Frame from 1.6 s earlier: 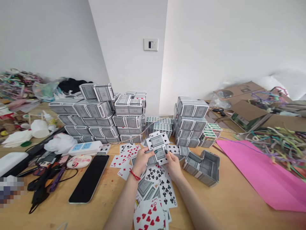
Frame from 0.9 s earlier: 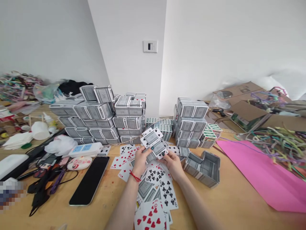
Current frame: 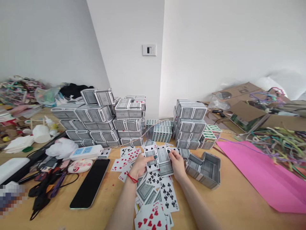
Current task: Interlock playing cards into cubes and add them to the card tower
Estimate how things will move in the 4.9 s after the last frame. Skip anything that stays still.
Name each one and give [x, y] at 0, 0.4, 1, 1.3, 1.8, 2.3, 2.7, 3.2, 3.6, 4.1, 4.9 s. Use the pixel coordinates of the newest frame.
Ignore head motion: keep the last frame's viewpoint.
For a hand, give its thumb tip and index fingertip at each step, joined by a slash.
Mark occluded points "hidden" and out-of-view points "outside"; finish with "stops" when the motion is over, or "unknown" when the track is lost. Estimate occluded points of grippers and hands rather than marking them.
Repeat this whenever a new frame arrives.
right hand: [169, 152]/[167, 151] [168, 154]/[164, 152] [168, 155]/[165, 152] [169, 153]/[162, 155] [167, 153]/[161, 154] [168, 153]/[163, 153] [167, 153]/[165, 155] [167, 155]/[163, 156] [167, 154]/[164, 157] [167, 155]/[163, 158] [169, 154]/[167, 159]

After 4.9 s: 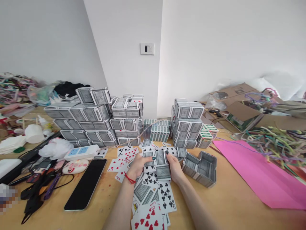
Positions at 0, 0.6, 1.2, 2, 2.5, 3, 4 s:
interlocked folded playing cards: [158, 162] [157, 161] [158, 164] [157, 149] [155, 152] [155, 154] [154, 166]
right hand: [166, 154]/[164, 159] [165, 155]/[163, 162] [166, 153]/[162, 155] [167, 152]/[169, 152] [165, 153]/[161, 153] [164, 153]/[160, 155] [160, 156]/[158, 156]

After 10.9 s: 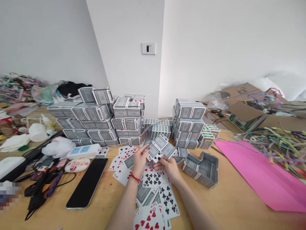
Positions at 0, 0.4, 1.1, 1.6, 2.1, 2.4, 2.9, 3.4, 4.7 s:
interlocked folded playing cards: [160, 149] [160, 150] [162, 151] [161, 153] [162, 153] [163, 152] [157, 147] [159, 149] [156, 145]
left hand: [149, 150]/[149, 145] [149, 150]/[149, 145] [157, 156]/[157, 152] [158, 160]/[158, 156] [157, 159]/[158, 157] [163, 165]/[161, 156] [155, 153]/[154, 150] stops
right hand: [158, 158]/[157, 161] [158, 159]/[156, 160] [161, 160]/[158, 156] [159, 161]/[155, 157] [158, 158]/[159, 164] [161, 156]/[163, 165] [159, 159]/[156, 162] [157, 161]/[154, 163] [157, 158]/[158, 155]

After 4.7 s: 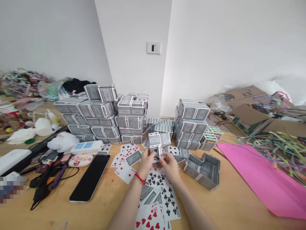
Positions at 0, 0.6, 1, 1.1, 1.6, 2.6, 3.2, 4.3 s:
interlocked folded playing cards: [158, 144] [156, 148] [157, 150] [157, 152] [156, 153] [155, 152] [155, 153] [156, 154]
left hand: [157, 152]/[157, 148] [155, 151]/[154, 144] [151, 150]/[151, 145] [154, 153]/[153, 147] [155, 154]/[154, 148] [155, 154]/[152, 147] [156, 154]/[152, 148] [158, 155]/[155, 149]
right hand: [159, 158]/[159, 154] [167, 153]/[165, 153] [169, 152]/[167, 152] [170, 152]/[168, 153] [168, 152]/[167, 155] [167, 157]/[162, 153] [164, 156]/[161, 157] [168, 152]/[163, 152]

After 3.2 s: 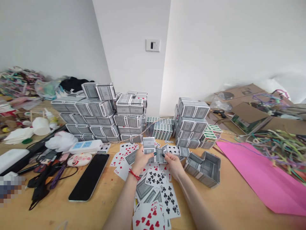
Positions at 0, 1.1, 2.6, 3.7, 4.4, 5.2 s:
interlocked folded playing cards: [154, 152] [156, 153] [155, 151] [157, 152] [155, 157] [158, 158]
left hand: [156, 153]/[152, 147] [158, 153]/[155, 147] [156, 152]/[153, 146] [150, 149]/[151, 142] [152, 151]/[151, 145] [154, 152]/[155, 148]
right hand: [163, 155]/[160, 155] [168, 151]/[163, 151] [164, 155]/[161, 153] [167, 151]/[165, 149] stops

